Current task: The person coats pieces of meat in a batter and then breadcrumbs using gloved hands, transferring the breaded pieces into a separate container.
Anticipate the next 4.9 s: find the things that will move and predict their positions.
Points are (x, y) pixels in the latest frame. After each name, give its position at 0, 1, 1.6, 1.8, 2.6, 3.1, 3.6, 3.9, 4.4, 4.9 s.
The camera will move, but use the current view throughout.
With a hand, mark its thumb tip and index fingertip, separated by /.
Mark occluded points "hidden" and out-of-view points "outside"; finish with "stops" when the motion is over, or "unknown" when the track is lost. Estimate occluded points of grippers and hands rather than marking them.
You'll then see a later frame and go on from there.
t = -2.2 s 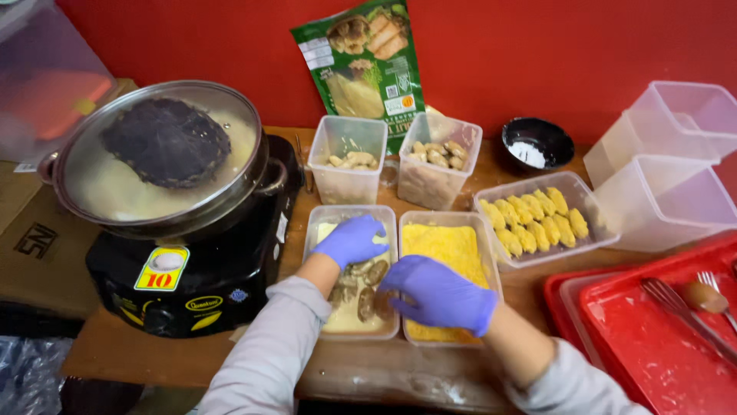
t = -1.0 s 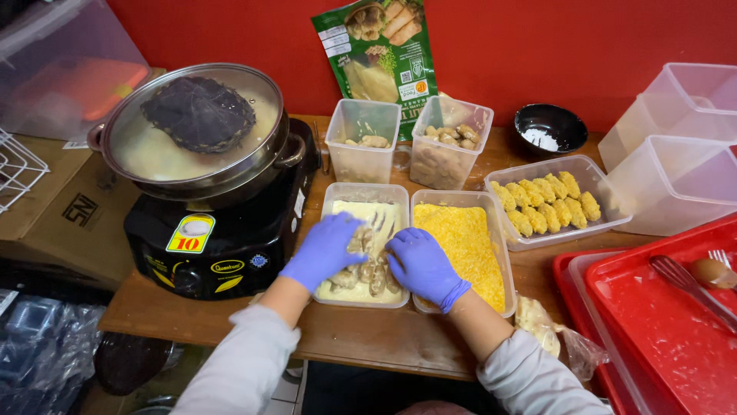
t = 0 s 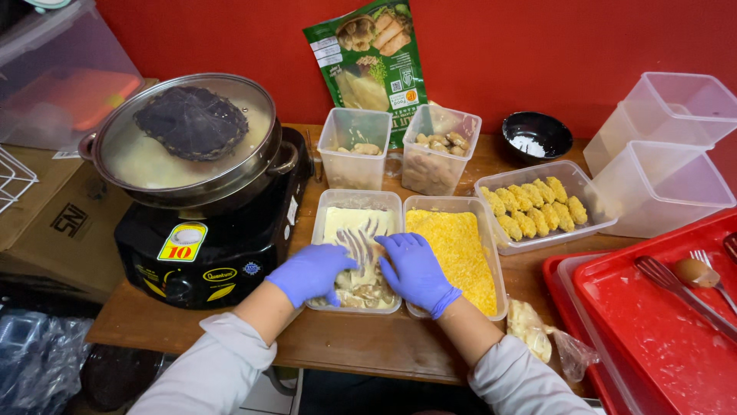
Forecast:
left hand: (336, 303)/(354, 268) (394, 305)/(376, 261) (366, 245)/(364, 227) (373, 229)/(353, 215) (365, 287)/(374, 283) (344, 315)/(364, 271) (368, 267)/(371, 244) (373, 285)/(381, 254) (376, 313)/(385, 275) (366, 281)/(364, 271)
right hand: (382, 260)/(378, 243) (380, 252)/(378, 228) (378, 254)/(377, 232) (378, 255)/(378, 234) (380, 251)/(381, 222) stops

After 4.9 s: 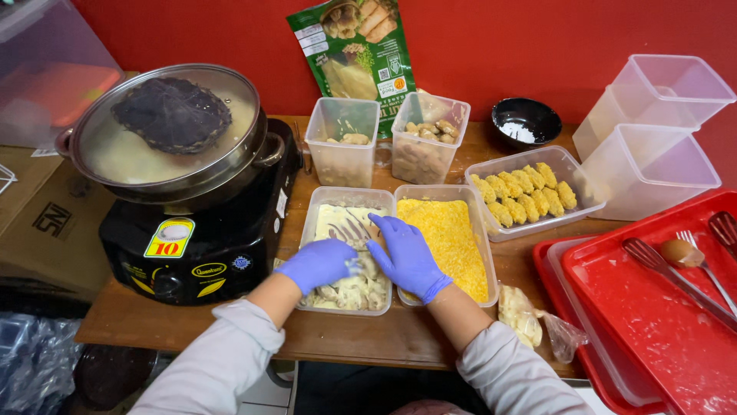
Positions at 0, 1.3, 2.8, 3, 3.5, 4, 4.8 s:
left hand: (357, 273)/(355, 263) (371, 286)/(370, 284) (376, 309)/(380, 264) (361, 318)/(364, 287) (312, 273)/(336, 255) (328, 300)/(331, 255) (355, 289)/(354, 283)

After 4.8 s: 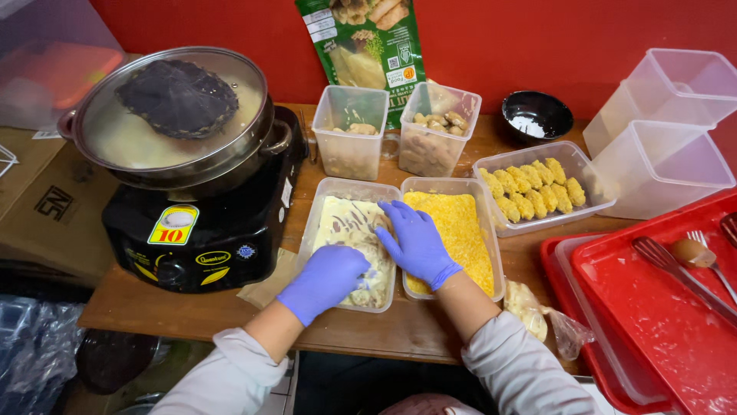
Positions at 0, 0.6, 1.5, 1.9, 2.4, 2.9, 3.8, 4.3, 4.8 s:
oval meat piece: hidden hidden (348, 240) (420, 229) (465, 242) (465, 242) (448, 233) (454, 234) (461, 234)
bunch of battered meat pieces: (358, 277) (359, 273) (373, 259) stops
left hand: (360, 281)/(359, 275) (359, 287)/(370, 264) (370, 242)/(357, 231) (413, 238)/(411, 226) (421, 226)/(418, 207) (375, 256)/(371, 246) (386, 269)/(377, 256) stops
right hand: (376, 231)/(381, 207) (377, 233)/(378, 209) (392, 225)/(392, 204) (484, 211)/(478, 190) (464, 265)/(452, 264) (441, 283)/(431, 283) (429, 248)/(433, 229) (425, 266)/(430, 231) (441, 205)/(448, 230)

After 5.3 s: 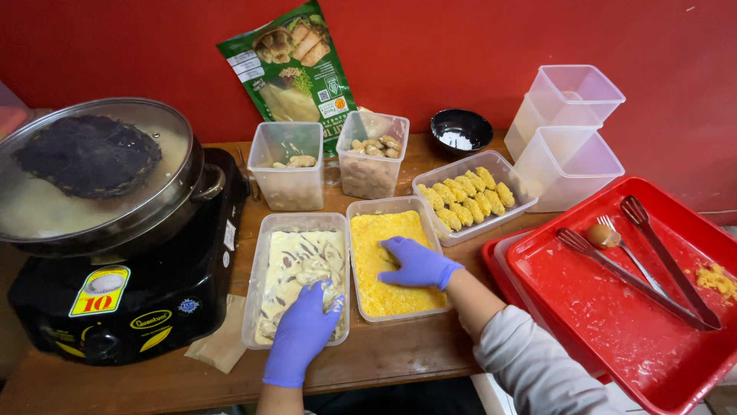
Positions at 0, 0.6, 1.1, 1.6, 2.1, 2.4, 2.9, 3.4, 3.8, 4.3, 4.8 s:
oval meat piece: (389, 256) (399, 239) (398, 244) (398, 250) (388, 257) (388, 248) (403, 249) (394, 251) (409, 232) (433, 185) (433, 188)
left hand: (339, 299)/(327, 284) (338, 300)/(326, 285) (339, 298)/(328, 288) (337, 300)/(328, 287) (338, 300)/(329, 291) (338, 300)/(330, 293) (337, 296)/(330, 287) (338, 295)/(330, 285) (337, 296)/(328, 286) (334, 303)/(324, 284) (293, 310)/(321, 278)
right hand: (379, 278)/(379, 242) (378, 243)/(391, 235) (375, 271)/(379, 252) (382, 222)/(400, 257) (378, 271)/(376, 244) (375, 258)/(377, 257) (383, 219)/(387, 246) (399, 266)/(389, 257) (397, 242)/(393, 240) (430, 165)/(435, 170) (407, 174)/(405, 159)

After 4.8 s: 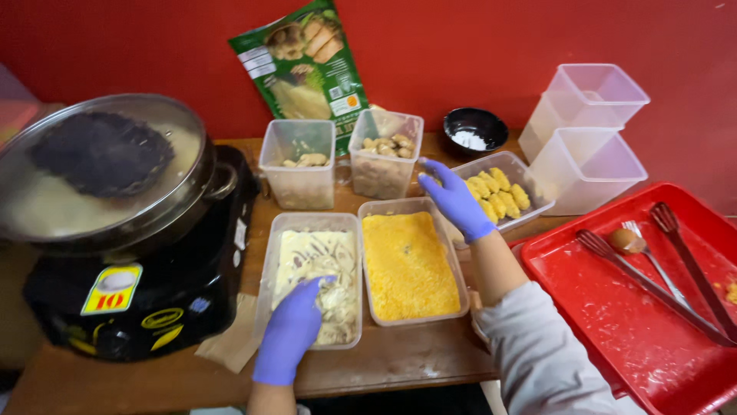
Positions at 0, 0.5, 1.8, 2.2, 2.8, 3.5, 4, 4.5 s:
oval meat piece: hidden hidden (404, 269) hidden hidden (397, 261) (402, 253) (406, 255)
left hand: (304, 312)/(332, 280) (335, 303)/(334, 270) (349, 265)/(350, 250) (338, 294)/(337, 281) (341, 305)/(338, 281) (349, 310)/(355, 273) (353, 303)/(355, 275) (347, 307)/(345, 280)
right hand: (421, 176)/(419, 161) (392, 259)/(391, 257) (410, 300)/(394, 304) (409, 290)/(389, 287) (411, 271)/(392, 267) (393, 282)/(392, 248) (389, 270)/(390, 241) (390, 268)/(397, 267)

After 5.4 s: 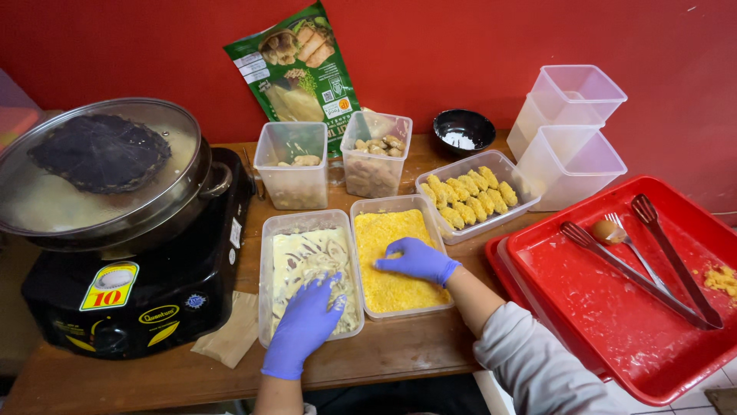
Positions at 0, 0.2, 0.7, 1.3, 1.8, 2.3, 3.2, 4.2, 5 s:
oval meat piece: (394, 256) (397, 256) (399, 256) (402, 256) (405, 256) (408, 256) (407, 253) (451, 184) (449, 184)
left hand: (341, 300)/(337, 273) (340, 300)/(338, 274) (340, 299)/(338, 273) (340, 299)/(337, 273) (340, 294)/(339, 269) (339, 291)/(336, 268) (369, 266)/(373, 245) (418, 225)/(417, 215) (320, 268)/(322, 248)
right hand: (371, 264)/(385, 267) (375, 255)/(392, 268) (378, 273)/(381, 258) (379, 234)/(398, 260) (378, 282)/(379, 262) (381, 237)/(398, 253) (386, 250)/(395, 261) (446, 189)/(452, 181) (383, 235)/(375, 225)

